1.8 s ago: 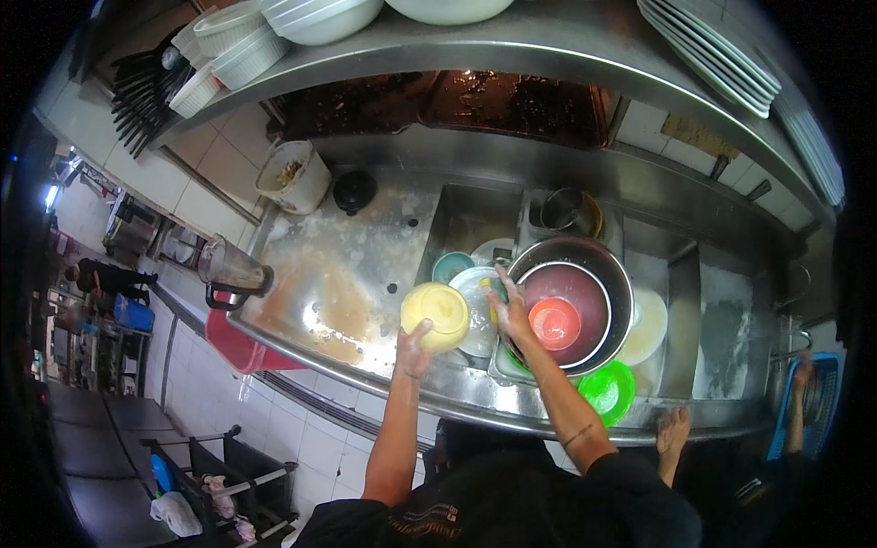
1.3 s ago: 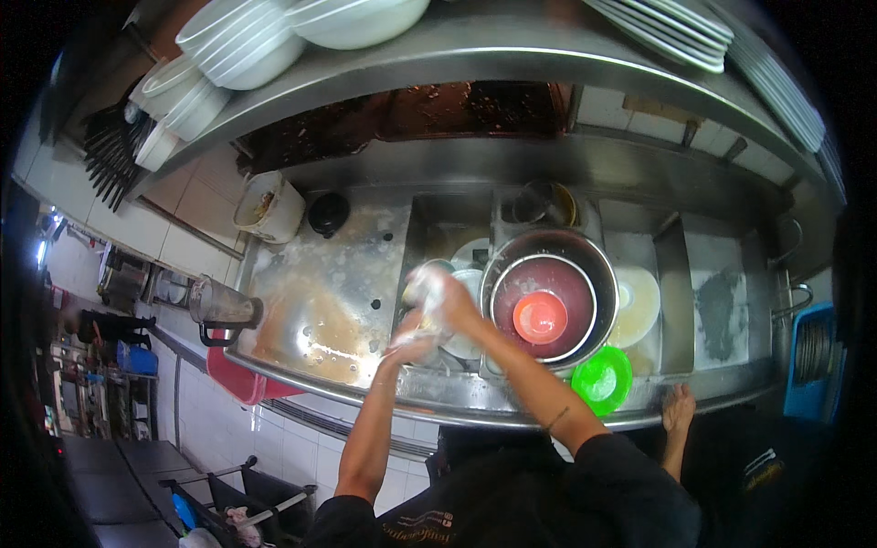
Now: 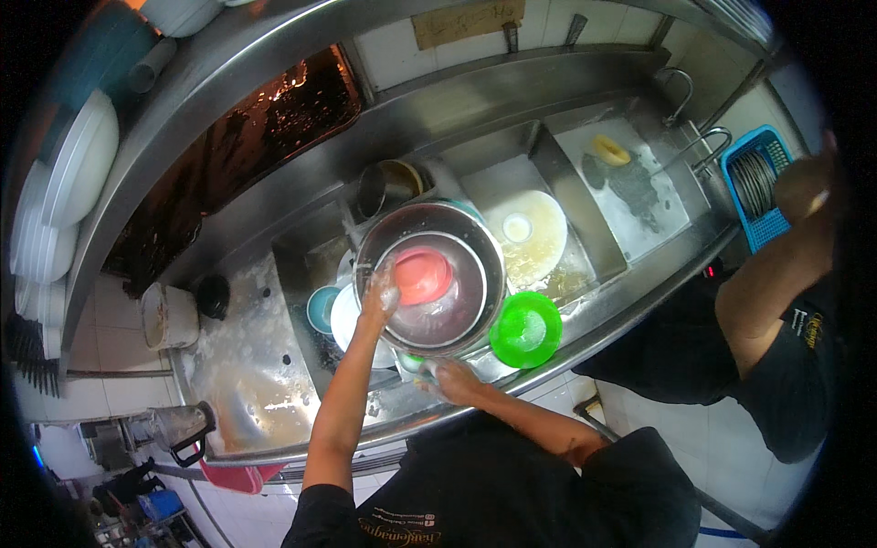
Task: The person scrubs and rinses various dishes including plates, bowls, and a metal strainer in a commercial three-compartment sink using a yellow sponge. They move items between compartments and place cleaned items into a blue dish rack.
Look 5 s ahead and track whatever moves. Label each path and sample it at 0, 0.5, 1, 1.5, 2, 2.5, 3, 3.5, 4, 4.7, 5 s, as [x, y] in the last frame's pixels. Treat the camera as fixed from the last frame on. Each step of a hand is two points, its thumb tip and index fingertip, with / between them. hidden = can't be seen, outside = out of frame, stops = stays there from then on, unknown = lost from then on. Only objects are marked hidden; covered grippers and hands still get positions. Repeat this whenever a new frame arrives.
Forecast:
yellow sponge: [422, 373] [431, 383] [506, 261] [515, 281] [317, 316] [397, 259] [355, 263] [382, 289] [376, 275] [367, 359] [409, 237]
steel mixing bowl: [430, 290] [437, 285] [383, 229] [250, 309] [223, 450] [264, 398] [314, 330] [388, 331] [417, 309] [368, 304] [371, 298]
large steel colander: [430, 278] [430, 278] [429, 280] [425, 276] [246, 315] [237, 311] stops
small coral-red bowl: [421, 277] [439, 295] [393, 269] [432, 292] [269, 314] [246, 315] stops
left hand: [395, 281]/[392, 258] [393, 266]/[384, 256] [353, 262]/[356, 257] [228, 366]/[225, 371] [247, 495]/[242, 494] [251, 447]/[242, 442] [286, 357]/[278, 362] [344, 353]/[335, 350] [372, 346]/[364, 334] [315, 326]/[313, 325] [299, 325]/[318, 302]
right hand: [424, 386]/[428, 369] [427, 388]/[428, 373] [492, 270]/[511, 254] [501, 287]/[502, 280] [302, 317]/[318, 312] [391, 273]/[401, 260] [369, 258]/[373, 252] [378, 305]/[365, 292] [401, 293]/[386, 273] [377, 376]/[365, 357] [388, 259]/[388, 254]

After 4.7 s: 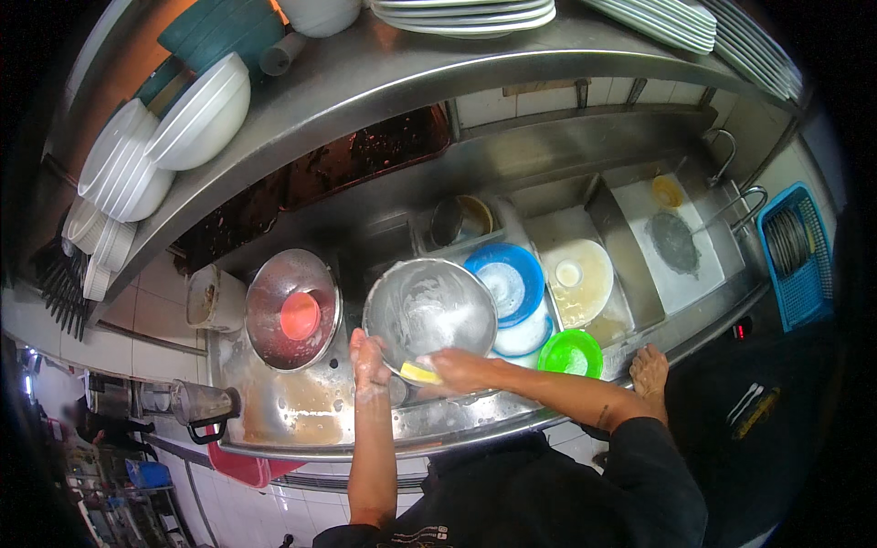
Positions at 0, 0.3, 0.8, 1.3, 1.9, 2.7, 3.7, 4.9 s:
yellow sponge: [421, 371] [482, 263] [453, 249] [469, 262] [422, 314] [477, 311] [510, 337] [499, 343]
steel mixing bowl: [430, 321] [432, 316] [445, 312] [414, 316] [404, 309] [413, 292] [669, 233] [669, 233]
blue plastic bowl: [504, 284] [504, 284] [504, 284] [504, 284] [504, 284] [504, 284] [493, 290] [488, 330]
left hand: [374, 334]/[372, 333] [360, 330]/[379, 313] [409, 319]/[417, 325] [353, 330]/[371, 320] [350, 317]/[362, 307] [379, 320]/[392, 309] [452, 291]/[444, 284] [445, 332]/[467, 329]
right hand: [428, 389]/[418, 370] [461, 280]/[460, 276] [447, 276]/[448, 267] [459, 273]/[452, 262] [419, 320]/[413, 293] [472, 310]/[469, 299] [518, 334]/[515, 331] [487, 362]/[479, 348]

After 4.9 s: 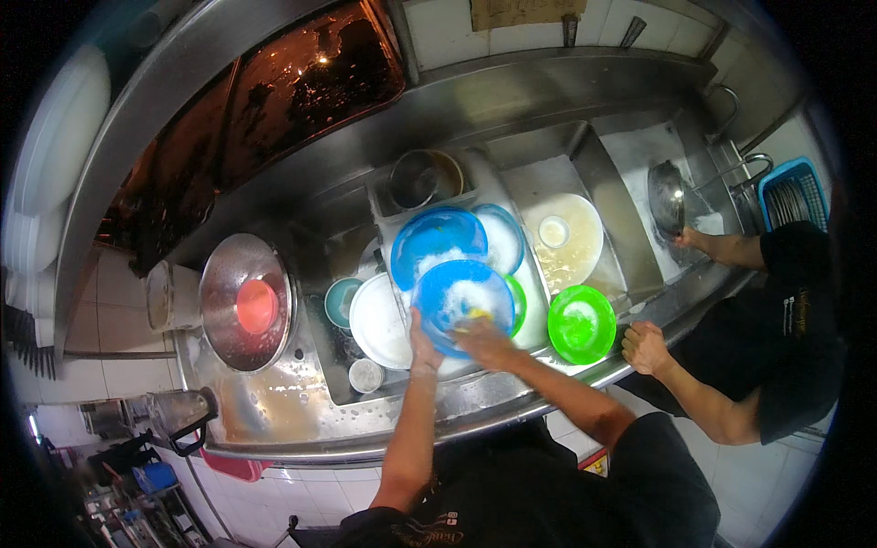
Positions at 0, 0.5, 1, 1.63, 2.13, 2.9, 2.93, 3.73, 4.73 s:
yellow sponge: [477, 319] [465, 338] [464, 323] [511, 305] [504, 281] [644, 318] [635, 321] [496, 348] [446, 354]
blue plastic bowl: [463, 307] [459, 310] [469, 307] [468, 291] [460, 263] [678, 211] stops
small bright green bowl: [581, 323] [581, 323] [581, 323] [581, 323] [581, 323] [555, 275] [552, 273] [599, 268] [439, 333]
left hand: [415, 311]/[440, 303] [416, 312]/[440, 302] [438, 310]/[429, 296] [470, 349]/[456, 316] [415, 293]/[424, 276] [560, 251]/[554, 244] [560, 256]/[554, 247] [573, 255]/[573, 243] [416, 325]/[427, 315]
right hand: [464, 341]/[454, 326] [462, 339]/[461, 326] [456, 334]/[471, 312] [485, 310]/[499, 290] [478, 283]/[484, 257] [674, 291]/[654, 285] [663, 304]/[646, 295] [485, 357]/[497, 334] [449, 362]/[446, 339]

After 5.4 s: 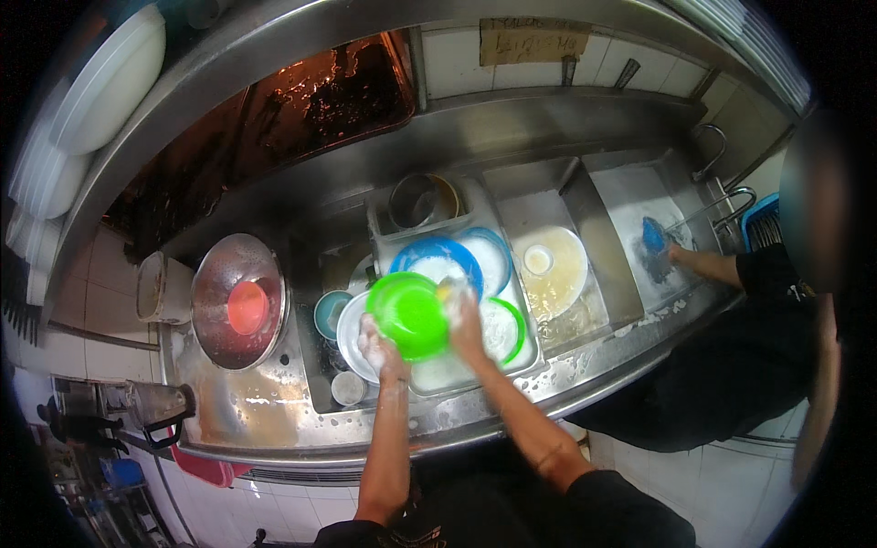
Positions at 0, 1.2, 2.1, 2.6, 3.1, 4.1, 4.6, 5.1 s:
yellow sponge: [451, 292] [454, 350] [453, 346] [473, 325] [516, 298] [480, 339] [453, 347] [433, 327]
small bright green bowl: [408, 315] [650, 190] [650, 190] [650, 190] [650, 190] hidden hidden hidden
small bright green bowl: [499, 330] [484, 361] [454, 329] [510, 335] [505, 332] [657, 222] stops
translucent light blue bowl: [482, 260] [482, 260] [482, 260] [482, 260] [482, 260] [496, 256] [447, 325] [475, 332]
left hand: [381, 320]/[395, 311] [452, 361]/[449, 352] [408, 330]/[433, 323] [475, 331]/[482, 320] [450, 324]/[466, 322] [457, 259]/[471, 242] [437, 354]/[430, 337] [445, 351]/[449, 335]
right hand: [435, 309]/[438, 298] [452, 350]/[456, 337] [454, 363]/[443, 330] [486, 321]/[487, 305] [506, 308]/[496, 301] [481, 343]/[484, 326] [463, 333]/[458, 327] [451, 343]/[451, 329]

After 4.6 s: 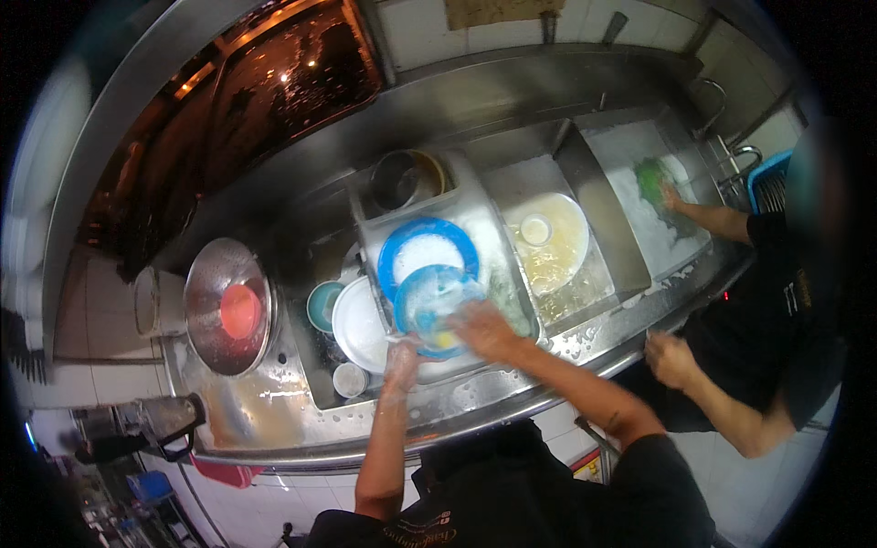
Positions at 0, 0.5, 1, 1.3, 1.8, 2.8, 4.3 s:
yellow sponge: [448, 333] [424, 314] [491, 300] [481, 308] [409, 268] [467, 303] hidden
translucent light blue bowl: [438, 311] [468, 317] [435, 321] [411, 306] [424, 314] [431, 281] [657, 159]
left hand: [432, 342]/[425, 322] [439, 339]/[444, 320] [390, 318]/[412, 307] [392, 312]/[405, 308] [401, 310]/[413, 306] [429, 310]/[434, 300] [400, 273]/[355, 238]
right hand: [457, 317]/[452, 311] [444, 329]/[443, 314] [490, 307]/[497, 308] [472, 313]/[475, 301] [422, 278]/[423, 265] [462, 301]/[467, 293] [485, 336]/[490, 325]

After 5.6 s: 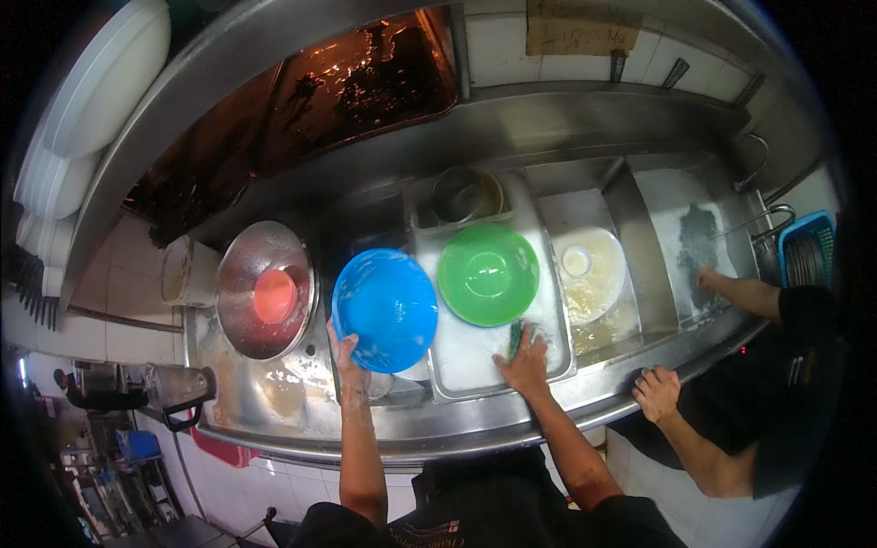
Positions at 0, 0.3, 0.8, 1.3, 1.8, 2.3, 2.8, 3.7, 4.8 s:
yellow sponge: [518, 338] [543, 331] [501, 287] [455, 296] [545, 279] [415, 286] [496, 255] [464, 315] [541, 329]
blue plastic bowl: [385, 310] [431, 349] [493, 335] [501, 311] [466, 292] [482, 276] [470, 326] [457, 298] [680, 214]
left hand: [354, 338]/[345, 314] [391, 362]/[399, 346] [446, 339]/[458, 322] [444, 319]/[455, 305] [399, 298]/[421, 288] [439, 302]/[434, 289] [419, 303]/[431, 295] [407, 299]/[420, 291] [467, 317]/[463, 308]
right hand: [501, 351]/[529, 324] [525, 338]/[541, 317] [491, 315]/[487, 292] [460, 323]/[458, 294] [534, 284]/[531, 272] [443, 270]/[446, 243] [495, 269]/[495, 252] [457, 315]/[446, 295] [542, 322]/[546, 318]

